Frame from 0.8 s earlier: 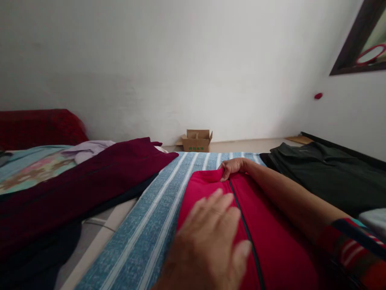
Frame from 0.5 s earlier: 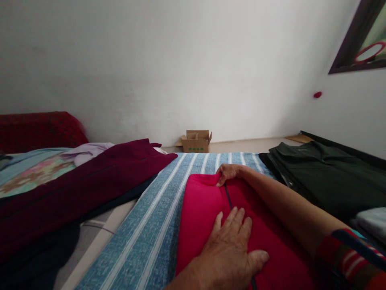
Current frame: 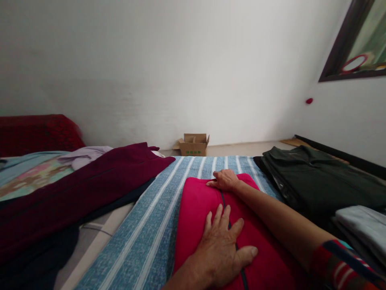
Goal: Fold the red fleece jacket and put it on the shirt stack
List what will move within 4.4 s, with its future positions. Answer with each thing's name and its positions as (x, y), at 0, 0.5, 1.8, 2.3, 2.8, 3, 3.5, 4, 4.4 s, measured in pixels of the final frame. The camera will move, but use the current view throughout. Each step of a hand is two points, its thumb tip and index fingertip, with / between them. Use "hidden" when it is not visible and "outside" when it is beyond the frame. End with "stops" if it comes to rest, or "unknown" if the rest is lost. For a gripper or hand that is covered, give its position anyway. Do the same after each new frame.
red fleece jacket: (236, 230) (235, 233) (230, 238) (232, 235) (232, 232) (234, 233) (238, 240) (238, 240) (242, 233)
left hand: (257, 250)/(245, 221) (255, 246)/(242, 218) (225, 211)/(212, 192) (221, 205)/(209, 188) (217, 206)/(205, 190) (218, 207)/(206, 191) unknown
right hand: (206, 185)/(216, 180) (217, 194)/(220, 184) (227, 222)/(232, 202) outside/(217, 231) (231, 287)/(216, 256) (232, 289)/(217, 259) outside/(213, 266) (234, 286)/(213, 264) (248, 274)/(216, 244)

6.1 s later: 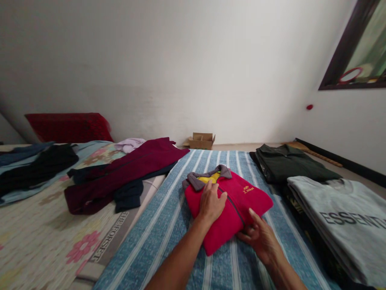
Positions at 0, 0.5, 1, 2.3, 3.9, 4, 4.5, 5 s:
red fleece jacket: (227, 203) (226, 204) (225, 217) (220, 228) (219, 223) (219, 223) (219, 224) (222, 225)
left hand: (224, 192)/(220, 184) (196, 203)/(196, 206) (193, 202)/(196, 202) (194, 189)/(191, 193) (196, 189)/(197, 185) (196, 189)/(197, 185) (193, 187)/(193, 188) (244, 211)/(234, 194)
right hand: (249, 210)/(248, 209) (255, 197)/(256, 198) (259, 224)/(261, 215) (241, 188)/(248, 192) (241, 186)/(242, 188) (241, 186)/(242, 189) (241, 187)/(242, 190) (240, 183)/(240, 187)

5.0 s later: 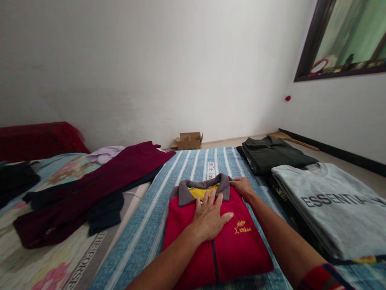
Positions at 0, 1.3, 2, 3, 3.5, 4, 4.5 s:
left hand: (232, 211)/(222, 194) (232, 219)/(222, 198) (202, 190)/(205, 191) (193, 194)/(196, 188) (193, 192)/(196, 187) (192, 187)/(193, 187) (198, 192)/(200, 190)
right hand: (228, 182)/(228, 185) (226, 189)/(225, 188) (218, 186)/(216, 187) (215, 188)/(214, 184) (217, 186)/(214, 183) stops

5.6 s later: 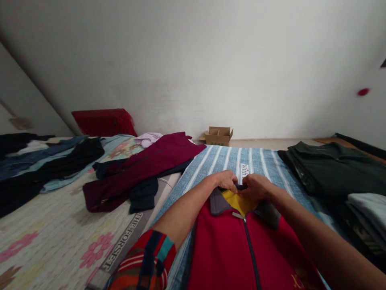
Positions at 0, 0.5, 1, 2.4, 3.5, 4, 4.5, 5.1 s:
left hand: (235, 193)/(235, 190) (235, 194)/(236, 191) (231, 195)/(231, 192) (226, 194)/(225, 192) (221, 189)/(224, 190) (219, 187)/(220, 189) unknown
right hand: (241, 193)/(245, 189) (239, 194)/(243, 195) (240, 195)/(245, 198) (232, 192)/(242, 196) (230, 190)/(233, 191) stops

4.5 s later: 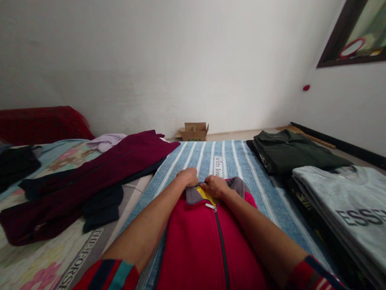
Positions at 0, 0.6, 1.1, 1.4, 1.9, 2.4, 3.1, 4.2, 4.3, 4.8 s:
red fleece jacket: (220, 234) (219, 231) (215, 225) (215, 225) (220, 230) (223, 237) (224, 246) stops
right hand: (201, 184)/(206, 187) (203, 183)/(206, 185) (203, 182)/(204, 182) (203, 181)/(205, 181) (229, 198)/(232, 197) (232, 208)/(233, 206) (232, 210)/(231, 209) (233, 212)/(230, 213) stops

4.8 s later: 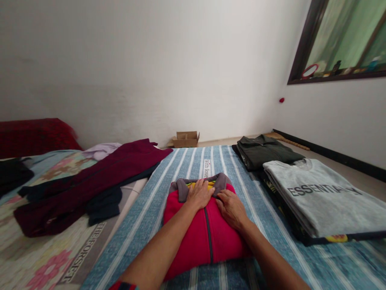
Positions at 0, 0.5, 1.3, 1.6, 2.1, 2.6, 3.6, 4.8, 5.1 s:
left hand: (213, 188)/(209, 184) (222, 212)/(212, 198) (225, 219)/(211, 202) (225, 220)/(212, 202) (225, 219)/(212, 201) (224, 218)/(212, 201) (224, 219)/(212, 201) (205, 224)/(192, 210) (204, 225)/(193, 211)
right hand: (217, 200)/(215, 201) (217, 201)/(214, 201) (218, 203)/(216, 204) (217, 203)/(215, 203) (217, 202)/(215, 203) (218, 202)/(215, 202) (221, 206)/(216, 205) (180, 189)/(180, 184) (181, 187)/(181, 183)

